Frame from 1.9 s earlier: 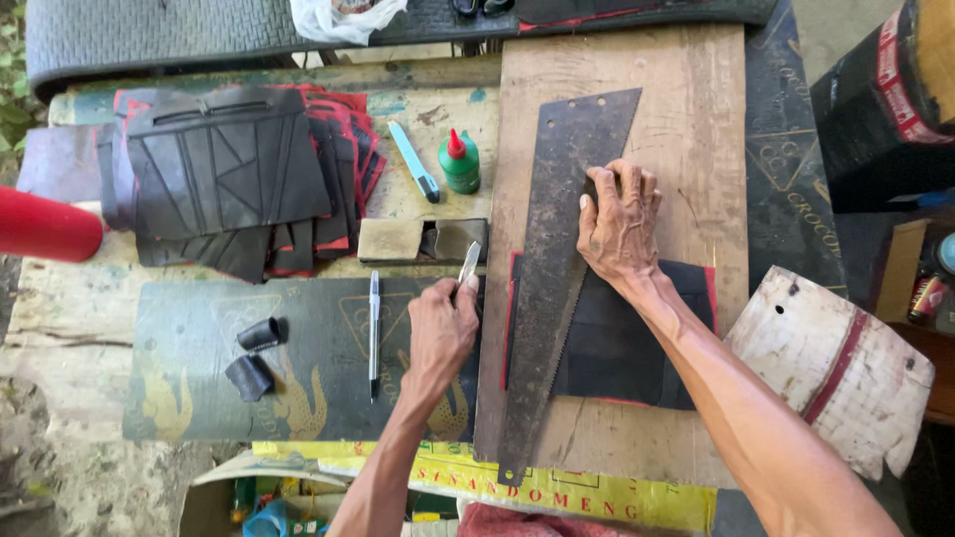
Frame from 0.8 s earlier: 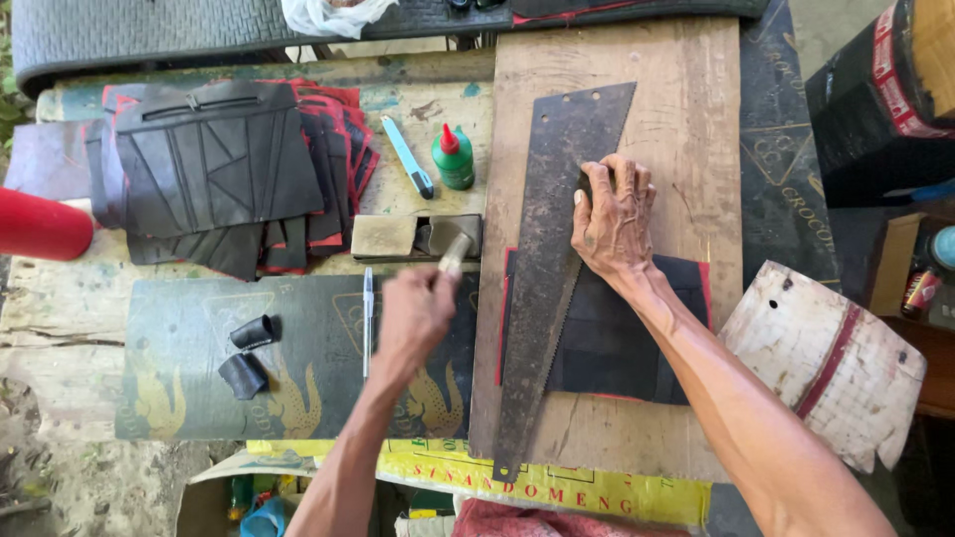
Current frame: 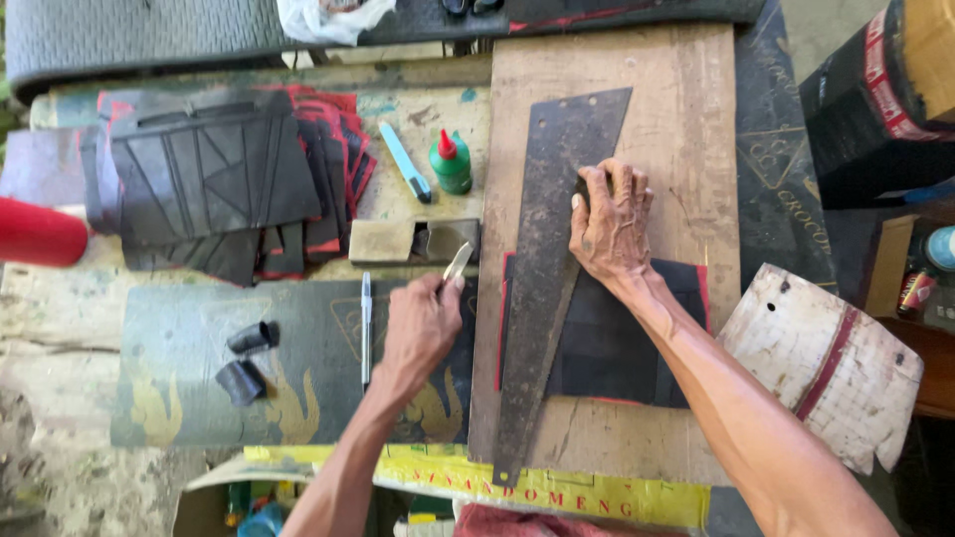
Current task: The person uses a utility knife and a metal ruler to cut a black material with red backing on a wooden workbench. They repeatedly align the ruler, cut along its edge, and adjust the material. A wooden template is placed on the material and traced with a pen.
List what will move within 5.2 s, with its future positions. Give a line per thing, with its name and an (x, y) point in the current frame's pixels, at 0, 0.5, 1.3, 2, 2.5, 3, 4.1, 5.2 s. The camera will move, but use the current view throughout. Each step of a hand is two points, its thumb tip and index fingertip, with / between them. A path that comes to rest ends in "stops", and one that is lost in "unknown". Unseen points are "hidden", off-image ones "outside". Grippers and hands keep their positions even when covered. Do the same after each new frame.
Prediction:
small metal-handled knife: (454, 270) (420, 258) (436, 289) (450, 302) (423, 284) (429, 286) (442, 293) (443, 301)
left hand: (450, 274)/(448, 287) (432, 267)/(437, 285) (436, 270)/(450, 292) (448, 271)/(455, 298) (434, 267)/(445, 292) (428, 271)/(441, 297) (438, 272)/(448, 297) (439, 278)/(448, 301)

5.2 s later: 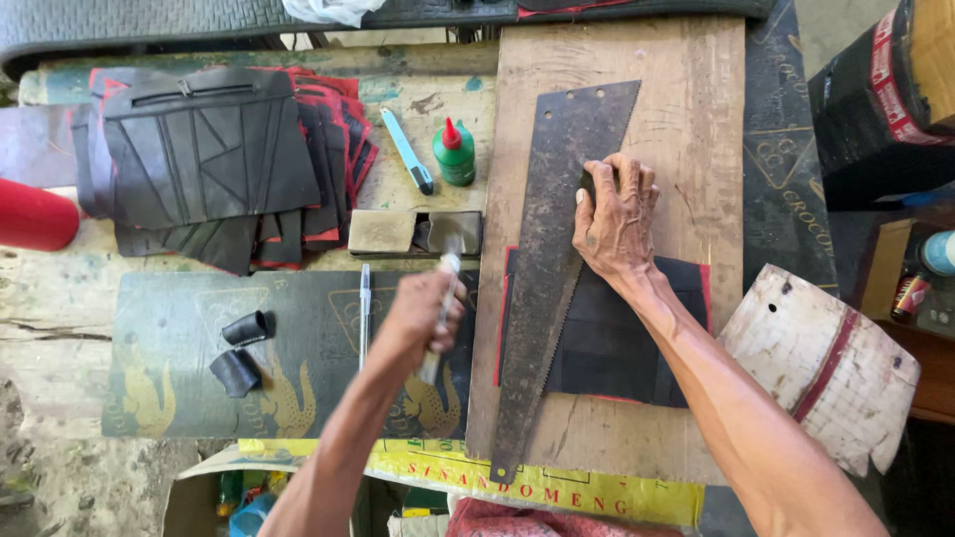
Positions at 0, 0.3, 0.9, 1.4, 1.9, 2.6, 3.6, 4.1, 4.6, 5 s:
small metal-handled knife: (446, 295) (447, 302) (420, 269) (443, 286) (466, 295) (444, 321) (455, 490) (452, 486) (449, 474) (445, 473)
rusty saw blade used as a ruler: (552, 239) (551, 241) (555, 245) (553, 240) (553, 238) (554, 240) (531, 249) stops
black panel with red backing: (604, 327) (604, 327) (604, 327) (604, 327) (604, 327) (604, 327) (579, 322) (582, 320) stops
left hand: (442, 272)/(451, 295) (446, 275)/(456, 302) (418, 259)/(431, 290) (441, 282)/(429, 311) (473, 304)/(465, 292) (447, 318)/(444, 314) (499, 474)/(471, 497) (499, 475)/(472, 497) (494, 462)/(468, 484) (493, 458)/(465, 482)
right hand: (582, 197)/(587, 166) (581, 197)/(587, 165) (583, 198)/(588, 168) (582, 198)/(588, 166) (582, 198)/(589, 167) (584, 202)/(590, 171) (532, 303)/(540, 280) (520, 309)/(529, 270) stops

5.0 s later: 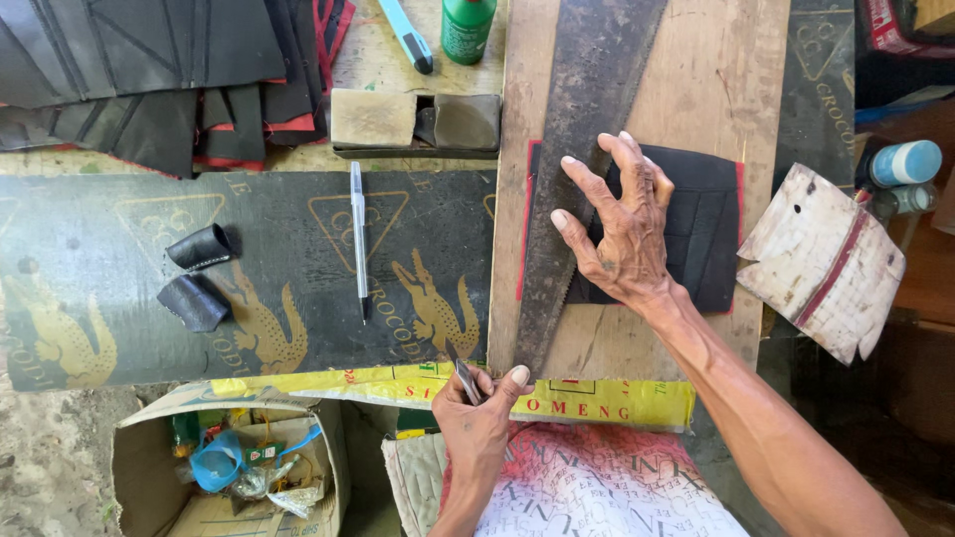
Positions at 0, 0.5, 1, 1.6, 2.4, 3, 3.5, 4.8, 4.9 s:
small metal-handled knife: (469, 388) (469, 388) (468, 386) (469, 385) (470, 387) (455, 316) (541, 165) (538, 194) (537, 213)
rusty saw blade used as a ruler: (579, 137) (580, 138) (578, 138) (577, 138) (576, 140) (582, 124) (590, 118) (584, 133) (584, 133)
left hand: (519, 371)/(491, 395) (519, 371)/(490, 395) (517, 371)/(486, 396) (516, 368)/(488, 395) (516, 369)/(489, 397) (463, 324)/(476, 305) (543, 171)/(541, 154) (538, 207)/(545, 203) (535, 227)/(547, 217)
right hand: (555, 216)/(569, 164) (556, 216)/(569, 163) (554, 216)/(568, 165) (554, 217)/(566, 165) (539, 288)/(556, 166) (536, 277)/(558, 161) (546, 271)/(560, 154) (553, 277)/(556, 162) (552, 281)/(557, 161)

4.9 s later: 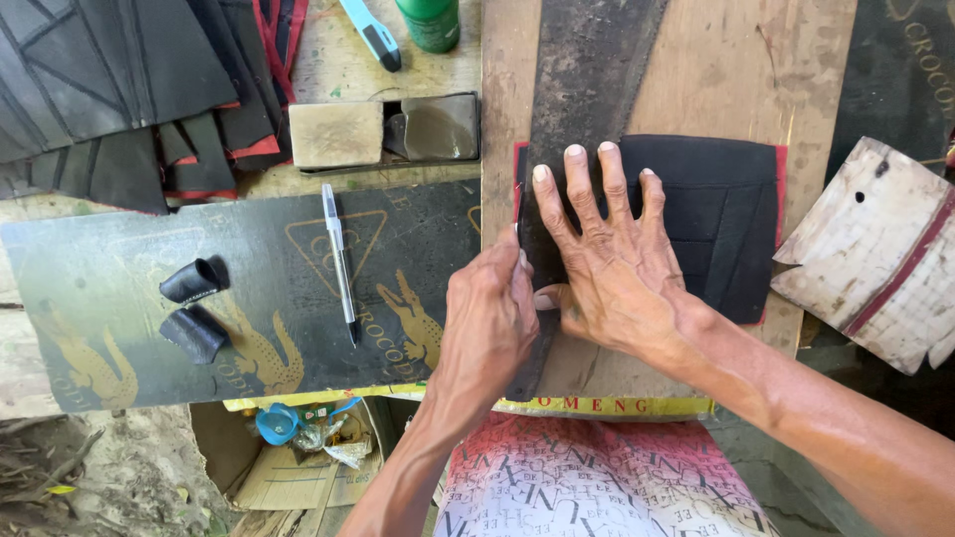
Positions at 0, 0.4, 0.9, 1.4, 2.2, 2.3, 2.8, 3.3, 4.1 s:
small metal-handled knife: (518, 242) (511, 325) (502, 302) (520, 178) (520, 212) (518, 238) (503, 349) (485, 409) (371, 354)
rusty saw blade used as a ruler: (577, 127) (574, 126) (581, 127) (584, 120) (582, 123) (581, 124) (574, 127) (563, 130) (515, 132)
left hand: (515, 260)/(530, 245) (509, 351)/(522, 334) (496, 321)/(507, 298) (519, 191)/(531, 162) (519, 232)/(528, 228) (518, 259)/(528, 250) (501, 370)/(507, 348) (524, 402)/(479, 378) (414, 367)/(409, 351)
right hand: (550, 302)/(542, 170) (538, 302)/(540, 169) (539, 303)/(547, 167) (539, 303)/(545, 172) (545, 301)/(543, 167) (545, 301)/(543, 169) (531, 302)/(541, 169) (590, 275)/(625, 142) (726, 201)/(776, 155)

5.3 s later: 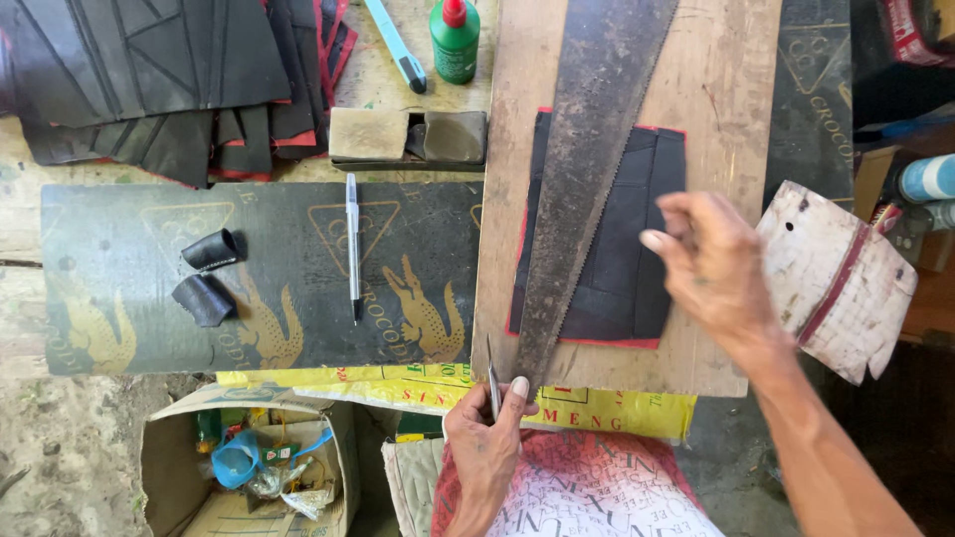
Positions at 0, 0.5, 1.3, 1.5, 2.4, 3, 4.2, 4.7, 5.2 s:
small metal-handled knife: (494, 389) (498, 387) (490, 381) (490, 376) (492, 382) (487, 379) (485, 378) (485, 378) (465, 373)
left hand: (520, 381)/(522, 393) (519, 375)/(525, 397) (515, 373)/(523, 401) (516, 371)/(523, 397) (519, 373)/(525, 399) (514, 370)/(519, 400) (512, 368)/(516, 406) (512, 368)/(517, 404) (466, 381)/(480, 403)
right hand: (647, 238)/(661, 210) (565, 188)/(596, 136) (559, 198)/(572, 141) (558, 197)/(572, 138) (559, 198)/(575, 137) (559, 196)/(576, 138) (554, 214)/(569, 139) (548, 270)/(570, 138) (538, 265)/(563, 139)

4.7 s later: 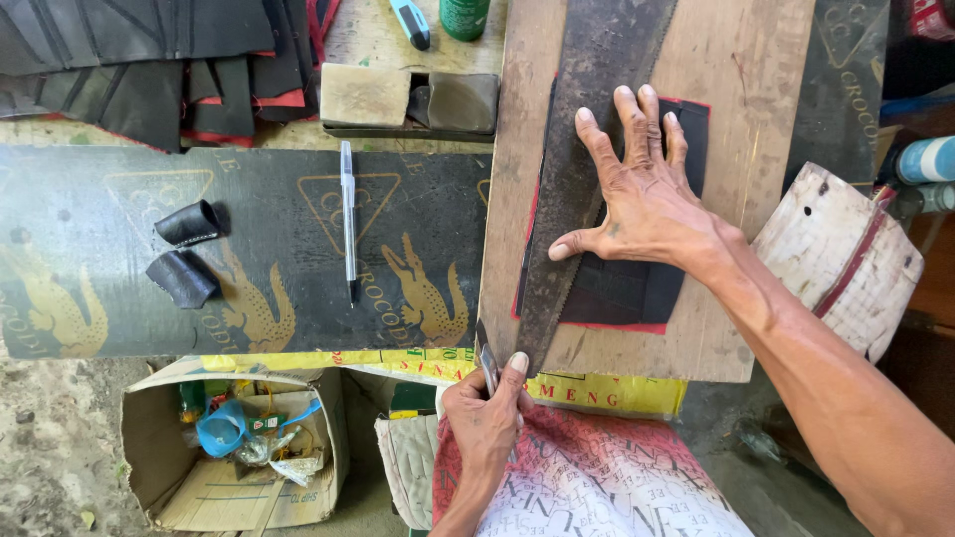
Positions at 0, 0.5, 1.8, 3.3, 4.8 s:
small metal-handled knife: (488, 368) (468, 363) (557, 105) (549, 135) (538, 236)
rusty saw blade used as a ruler: (594, 116) (598, 109) (610, 87) (607, 106) (604, 109)
left hand: (517, 359)/(521, 395) (469, 372)/(484, 395) (558, 107)/(559, 96) (546, 140)/(554, 126) (533, 258)/(540, 252)

